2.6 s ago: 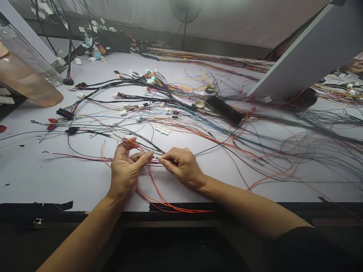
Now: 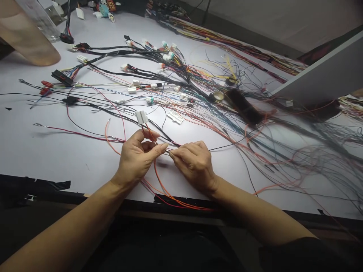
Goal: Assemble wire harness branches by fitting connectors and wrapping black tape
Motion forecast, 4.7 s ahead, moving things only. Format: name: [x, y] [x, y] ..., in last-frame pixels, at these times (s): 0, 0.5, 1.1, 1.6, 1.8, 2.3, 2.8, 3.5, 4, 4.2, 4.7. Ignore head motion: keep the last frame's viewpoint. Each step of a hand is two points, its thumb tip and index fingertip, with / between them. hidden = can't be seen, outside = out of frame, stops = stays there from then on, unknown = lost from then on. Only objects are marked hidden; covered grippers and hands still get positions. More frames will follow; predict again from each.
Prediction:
red and black wire harness branch with white plug: [156, 144] [158, 146] [159, 144] [158, 145] [157, 146] [157, 141] [144, 118] [142, 136] [148, 129] [154, 127] [151, 127]
left hand: [168, 146]/[157, 138] [166, 142]/[160, 140] [168, 142]/[162, 138] [168, 145]/[164, 144] [169, 147]/[164, 147] [165, 141]/[161, 140] [137, 95]/[144, 101] [139, 123]/[144, 126] [139, 104]/[150, 111] [146, 96]/[152, 113] [143, 104]/[149, 112]
right hand: [174, 153]/[173, 156] [176, 153]/[175, 157] [173, 153]/[173, 155] [179, 153]/[175, 154] [179, 155]/[175, 155] [174, 153]/[171, 147] [175, 139]/[173, 146] [156, 142]/[155, 149] [161, 138]/[158, 143] [162, 137]/[161, 145] [162, 137]/[162, 146]

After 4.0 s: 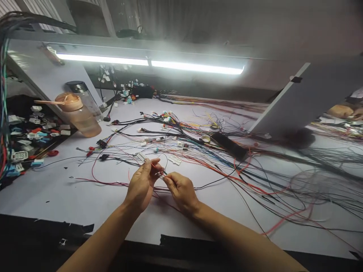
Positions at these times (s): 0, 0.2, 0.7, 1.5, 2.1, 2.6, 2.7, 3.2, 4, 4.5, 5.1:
red and black wire harness branch with white plug: [157, 172] [161, 170] [159, 170] [161, 166] [163, 165] [169, 166] [170, 166] [165, 170] [162, 172] [162, 171] [169, 174]
white plastic hinged connector housing: [175, 160] [175, 160] [175, 160] [175, 160] [174, 157] [178, 157] [178, 158] [179, 166] [173, 170] [173, 169] [179, 170]
left hand: [152, 158]/[158, 160] [155, 153]/[159, 161] [154, 156]/[158, 160] [161, 159]/[166, 162] [160, 159]/[165, 156] [168, 162]/[169, 157] [170, 164]/[171, 158] [168, 164]/[167, 162] [168, 162]/[166, 163] [169, 161]/[166, 162] [176, 168]/[174, 168]
right hand: [165, 178]/[164, 182] [167, 177]/[167, 184] [167, 177]/[167, 185] [174, 162]/[175, 172] [176, 162]/[178, 159] [179, 157]/[178, 158] [180, 158]/[179, 160] [179, 162]/[177, 162] [174, 167]/[169, 177] [178, 166]/[174, 176] [178, 159]/[177, 159]

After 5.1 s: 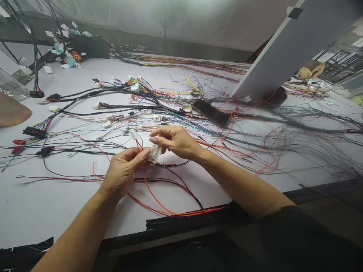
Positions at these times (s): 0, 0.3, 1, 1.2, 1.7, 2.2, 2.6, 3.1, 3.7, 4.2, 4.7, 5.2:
left hand: [150, 151]/[149, 151] [145, 148]/[145, 148] [146, 149]/[145, 148] [147, 149]/[145, 148] [147, 149]/[145, 147] [147, 149]/[144, 148] [151, 154]/[148, 151] [151, 151]/[148, 148] [153, 153]/[150, 149] [152, 153]/[149, 149] [153, 157]/[152, 145] [153, 159]/[151, 150]
right hand: [150, 140]/[150, 140] [151, 146]/[153, 151] [153, 152]/[155, 159] [152, 153]/[156, 160] [154, 154]/[157, 161] [155, 166]/[154, 160] [157, 164]/[155, 160] [158, 164]/[157, 160] [159, 163]/[158, 161] [156, 168]/[156, 151] [159, 162]/[157, 149] [159, 165]/[153, 152]

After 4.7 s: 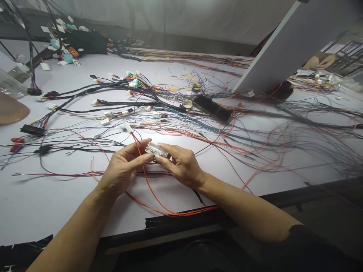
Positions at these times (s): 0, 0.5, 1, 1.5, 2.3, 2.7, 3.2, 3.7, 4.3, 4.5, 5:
red and black wire harness branch with white plug: [142, 159] [139, 162] [136, 163] [136, 162] [131, 155] [119, 160] [130, 144] [132, 148] [129, 145] [132, 145] [130, 142]
white plastic hinged connector housing: [157, 150] [153, 155] [156, 156] [151, 157] [143, 155] [126, 165] [138, 147] [138, 154] [136, 155] [135, 155] [130, 154]
left hand: [151, 155]/[150, 142] [151, 156]/[150, 148] [149, 154]/[145, 151] [150, 158]/[147, 154] [133, 142]/[139, 146] [105, 139]/[122, 148] [128, 134]/[137, 132] [132, 140]/[137, 142] [137, 143]/[142, 148] [129, 141]/[144, 142] [127, 139]/[138, 141]
right hand: [158, 160]/[155, 147] [157, 163]/[151, 149] [154, 163]/[152, 156] [157, 161]/[155, 163] [147, 158]/[150, 168] [129, 168]/[137, 171] [140, 152]/[147, 155] [143, 159]/[151, 166] [106, 120]/[110, 137] [115, 113]/[117, 127] [123, 114]/[121, 129]

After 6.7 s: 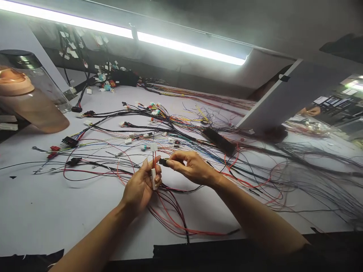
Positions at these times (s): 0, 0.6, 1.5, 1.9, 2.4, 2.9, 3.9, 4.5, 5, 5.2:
red and black wire harness branch with white plug: [155, 171] [157, 171] [158, 171] [162, 174] [157, 178] [156, 175] [160, 171] [156, 173] stops
white plastic hinged connector housing: [154, 179] hidden hidden [155, 189] hidden hidden hidden [154, 187] [156, 188] [159, 186]
black tape roll: [165, 162] [163, 165] [161, 164] [165, 167] [155, 166] [163, 167] [165, 166] [161, 167] stops
left hand: [149, 159]/[160, 159] [159, 165]/[161, 172] [160, 166]/[156, 173] [167, 172]/[158, 180] [167, 172]/[162, 173] [162, 168]/[157, 167] [163, 166]/[158, 172] [155, 165]/[154, 163] [155, 165]/[154, 165] [156, 166]/[154, 169]
right hand: [167, 163]/[169, 169] [161, 165]/[163, 172] [163, 171]/[162, 172] [172, 162]/[167, 169] [158, 168]/[159, 168] [159, 178]/[160, 171] [161, 167]/[161, 174] [156, 170]/[160, 176] [156, 169]/[163, 178] [155, 168]/[158, 174]

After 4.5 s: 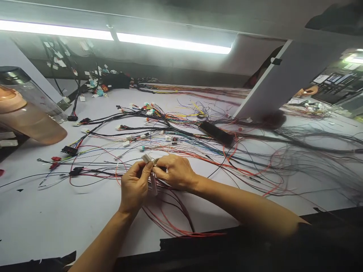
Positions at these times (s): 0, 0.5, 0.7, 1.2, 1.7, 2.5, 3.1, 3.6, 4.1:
red and black wire harness branch with white plug: [154, 172] [153, 174] [154, 173] [151, 169] [153, 170] [150, 172] [150, 172] [161, 172] [155, 165]
white plastic hinged connector housing: [154, 185] [155, 186] [158, 184] [157, 181] [159, 184] [154, 181] [151, 178] [157, 167] [153, 165]
black tape roll: [158, 165] [156, 166] [157, 164] [171, 151] [178, 160] stops
left hand: [153, 165]/[152, 163] [152, 164]/[151, 165] [153, 166]/[152, 168] [147, 158]/[148, 159] [150, 162]/[147, 161] [148, 161]/[147, 162] [146, 159]/[145, 159] [160, 169]/[163, 166] [157, 164]/[159, 163]
right hand: [154, 169]/[159, 174] [154, 169]/[162, 176] [153, 167]/[157, 173] [168, 157]/[170, 158] [154, 166]/[155, 172] [151, 190]/[152, 190] [159, 197]/[155, 192] [164, 182]/[163, 189] [177, 166]/[177, 161]

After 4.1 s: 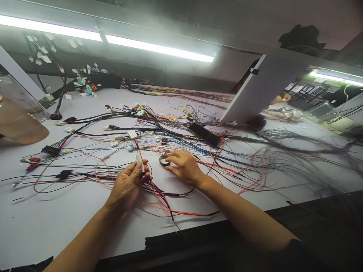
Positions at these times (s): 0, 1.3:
red and black wire harness branch with white plug: [142, 164] [150, 168]
white plastic hinged connector housing: [140, 164] [149, 165]
black tape roll: [164, 159] [155, 164]
left hand: [145, 163]/[147, 163] [151, 168]/[156, 165]
right hand: [166, 166]/[166, 161] [151, 163]/[153, 164]

